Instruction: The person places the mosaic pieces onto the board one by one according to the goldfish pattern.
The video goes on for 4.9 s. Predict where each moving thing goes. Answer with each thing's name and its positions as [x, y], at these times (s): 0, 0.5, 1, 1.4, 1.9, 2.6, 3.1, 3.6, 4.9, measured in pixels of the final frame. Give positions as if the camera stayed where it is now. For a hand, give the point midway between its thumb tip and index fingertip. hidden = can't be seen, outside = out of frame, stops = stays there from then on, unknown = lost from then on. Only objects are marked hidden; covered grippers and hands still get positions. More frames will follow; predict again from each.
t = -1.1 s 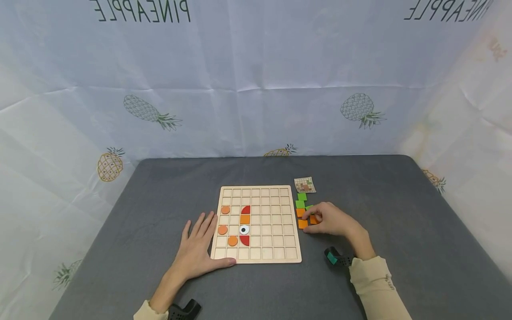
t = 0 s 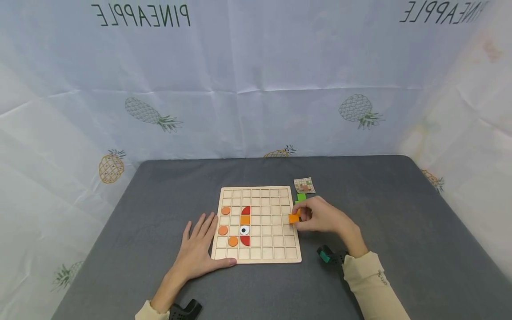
orange square tile: [294, 219] [281, 218] [267, 219] [261, 220] [258, 219] stops
right hand: [295, 225] [283, 222] [267, 224] [259, 226] [256, 223] [254, 223] [258, 221] [279, 214] [302, 219]

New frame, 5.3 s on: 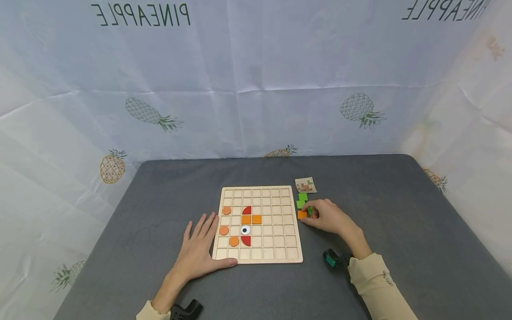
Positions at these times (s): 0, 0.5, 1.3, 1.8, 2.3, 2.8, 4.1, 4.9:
orange square tile: [302, 214] [303, 212] [294, 212] [280, 217] [268, 223] [259, 230] stops
right hand: [302, 219] [302, 217] [293, 217] [280, 223] [265, 228] [256, 234] [253, 236] [257, 230]

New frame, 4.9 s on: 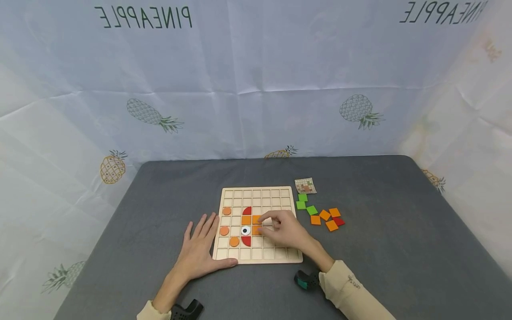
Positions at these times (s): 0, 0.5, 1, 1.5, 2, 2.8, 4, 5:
orange square tile: [315, 220] [315, 220] [315, 220] [316, 221] [315, 221] [314, 221] [279, 227] [259, 240]
right hand: [257, 230] [280, 224] [304, 226] [317, 223] [316, 224] [314, 224] [277, 234] [257, 246]

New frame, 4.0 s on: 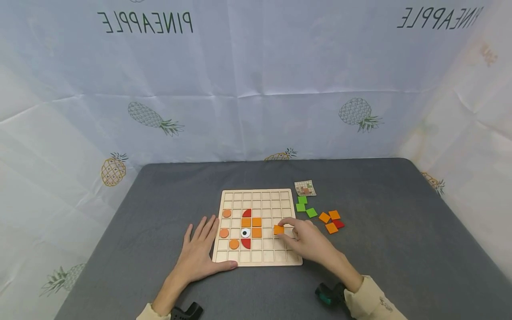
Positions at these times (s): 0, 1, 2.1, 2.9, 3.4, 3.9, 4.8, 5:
orange square tile: [278, 229] [258, 242] stops
right hand: [276, 236] [256, 248] [254, 248] [277, 235] [304, 223] [316, 218] [324, 221] [325, 221]

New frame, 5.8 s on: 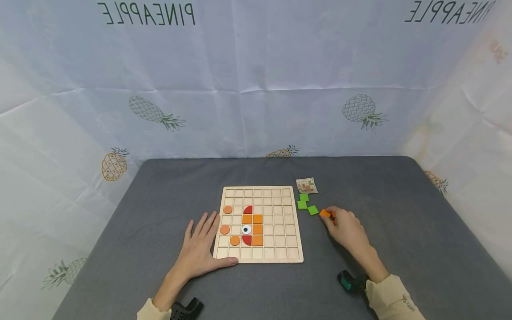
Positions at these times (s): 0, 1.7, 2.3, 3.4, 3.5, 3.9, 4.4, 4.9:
orange square tile: [325, 213] [282, 213] [271, 218] stops
right hand: [326, 217] [279, 218] [268, 223] [265, 222] [266, 222] [266, 222] [278, 221] [306, 225]

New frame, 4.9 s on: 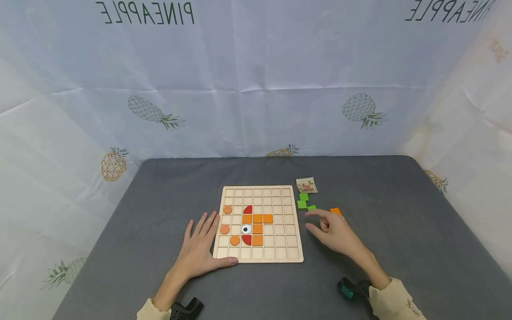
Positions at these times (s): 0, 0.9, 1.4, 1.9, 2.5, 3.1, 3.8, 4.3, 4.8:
orange square tile: [333, 225] [333, 225] [333, 227] [333, 228] [321, 227] [307, 228] [278, 227] [271, 228] [269, 229]
right hand: [306, 225] [333, 229] [332, 231] [332, 232] [320, 233] [306, 233] [276, 234] [268, 233] [266, 234]

